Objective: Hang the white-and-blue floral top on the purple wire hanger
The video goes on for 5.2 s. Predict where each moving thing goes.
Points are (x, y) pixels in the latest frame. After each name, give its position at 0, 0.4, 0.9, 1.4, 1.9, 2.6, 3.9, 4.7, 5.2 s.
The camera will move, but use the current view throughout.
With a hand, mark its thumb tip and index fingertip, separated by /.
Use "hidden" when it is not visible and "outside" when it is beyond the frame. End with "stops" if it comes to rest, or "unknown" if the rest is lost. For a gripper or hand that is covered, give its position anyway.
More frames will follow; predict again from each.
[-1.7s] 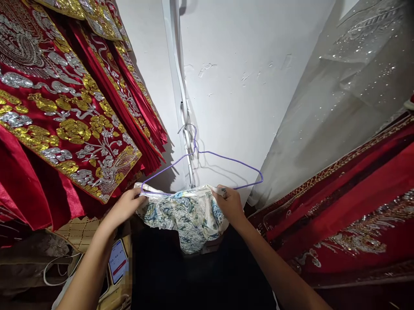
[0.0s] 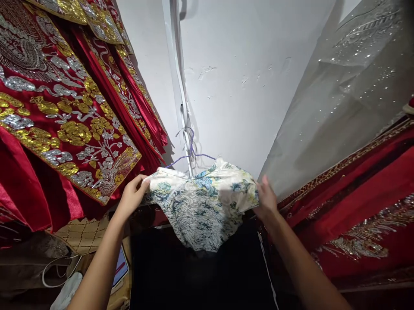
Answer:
white-and-blue floral top: (202, 202) (213, 188) (194, 259) (180, 233) (194, 194) (199, 194) (196, 197) (192, 205) (208, 196)
purple wire hanger: (195, 171) (217, 151) (171, 214) (149, 216) (181, 159) (190, 167) stops
left hand: (151, 181)/(152, 180) (155, 168)/(150, 156) (174, 212)/(182, 212) (138, 200)/(137, 196) (174, 202)/(173, 184) (199, 219)/(199, 229) (192, 171)/(180, 167) (195, 184)/(179, 163) (197, 202)/(196, 196)
right hand: (261, 172)/(238, 179) (276, 164)/(268, 167) (209, 239)/(199, 228) (218, 192)/(220, 204) (238, 153)/(230, 155) (254, 205)/(255, 204) (201, 219)/(206, 224) (197, 179)/(197, 184) (253, 165)/(251, 176)

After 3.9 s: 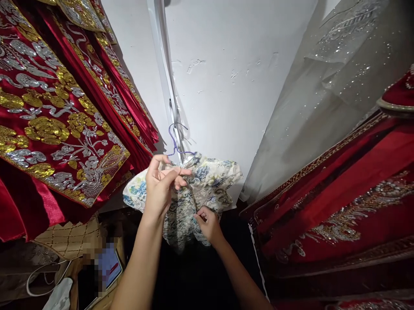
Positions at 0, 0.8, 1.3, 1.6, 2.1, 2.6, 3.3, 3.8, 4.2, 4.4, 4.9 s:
white-and-blue floral top: (188, 195) (183, 202) (199, 193) (211, 200) (194, 213) (185, 226) (187, 211) (171, 215) (180, 211) (185, 204) (197, 197)
left hand: (182, 168)/(169, 165) (185, 181)/(169, 161) (189, 199)/(188, 194) (183, 190)/(181, 192) (154, 196)/(156, 194) (202, 243)/(202, 242) (174, 221)/(172, 228) (139, 217)/(139, 220) (148, 185)/(153, 175) (146, 179)/(153, 173) (134, 170)/(135, 167)
right hand: (194, 215)/(198, 220) (188, 176)/(188, 181) (242, 160)/(240, 171) unknown

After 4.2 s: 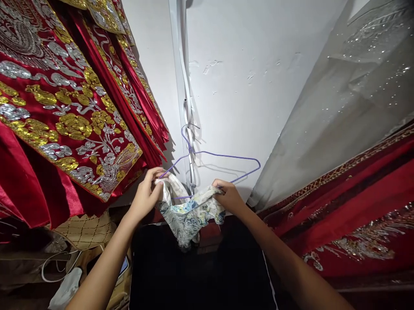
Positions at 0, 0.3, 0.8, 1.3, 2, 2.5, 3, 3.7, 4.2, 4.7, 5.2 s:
white-and-blue floral top: (191, 212) (196, 206) (210, 199) (198, 200) (197, 251) (156, 229) (184, 197) (183, 203) (188, 192) (188, 199) (195, 201)
purple wire hanger: (202, 169) (197, 165) (191, 165) (189, 166) (173, 222) (184, 184) (192, 167) stops
left hand: (160, 184)/(165, 174) (159, 178)/(165, 172) (147, 169)/(147, 165) (149, 175)/(150, 177) (182, 188)/(190, 193) (173, 182)/(184, 176) unknown
right hand: (216, 196)/(215, 195) (234, 184)/(238, 159) (248, 171)/(240, 175) (240, 163)/(231, 165) (196, 211)/(196, 178) (210, 193)/(214, 168) (218, 184)/(219, 157) (192, 222)/(196, 231) (198, 224)/(203, 237) (207, 164)/(206, 172) (200, 176)/(198, 186)

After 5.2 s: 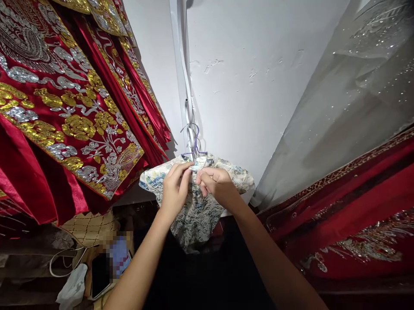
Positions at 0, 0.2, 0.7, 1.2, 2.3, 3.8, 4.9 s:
white-and-blue floral top: (195, 200) (196, 198) (209, 196) (222, 213) (188, 220) (209, 208) (207, 200)
purple wire hanger: (196, 165) (196, 165) (196, 165) (196, 165) (196, 165) (207, 165) (197, 168)
left hand: (190, 174)/(192, 167) (187, 168)/(190, 169) (170, 212)/(171, 211) (197, 216)/(199, 220) (158, 225)/(152, 237) (171, 174)/(177, 169) (160, 172)/(162, 174)
right hand: (200, 175)/(199, 185) (201, 180)/(201, 190) (205, 214)/(206, 227) (212, 210)/(210, 222) (204, 184)/(200, 182) (247, 182)/(255, 164) unknown

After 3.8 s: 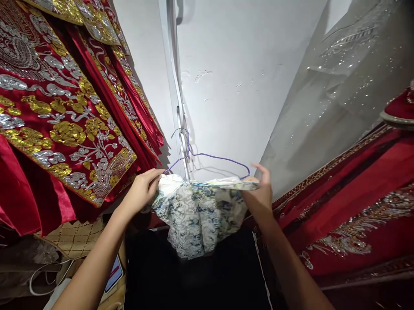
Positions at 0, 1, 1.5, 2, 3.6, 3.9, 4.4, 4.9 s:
white-and-blue floral top: (201, 211) (198, 203) (205, 193) (212, 190) (209, 192) (203, 192) (206, 193) (211, 226)
purple wire hanger: (197, 169) (188, 172) (194, 163) (202, 157) (202, 152) (199, 152) (200, 155) (189, 186)
left hand: (163, 178)/(169, 173) (152, 177)/(154, 178) (160, 171)/(160, 168) (168, 166)/(171, 161) (166, 158)/(170, 154) (163, 157)/(168, 153) (168, 158)/(172, 155) (190, 167)/(190, 177)

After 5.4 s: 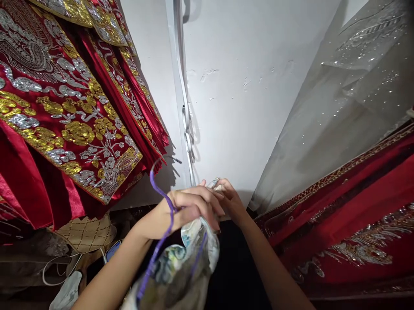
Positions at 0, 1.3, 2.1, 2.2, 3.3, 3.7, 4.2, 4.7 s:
white-and-blue floral top: (184, 263) (193, 203) (184, 202) (180, 204) (184, 213) (187, 219) (186, 220) (194, 236)
purple wire hanger: (167, 241) hidden (187, 173) stops
left hand: (211, 209)/(218, 232) (181, 222)/(176, 213) (181, 226)/(185, 220) (183, 230)/(187, 224) (174, 252)/(156, 242) (192, 260)/(194, 260) (202, 258)/(202, 263) (190, 195)/(191, 188)

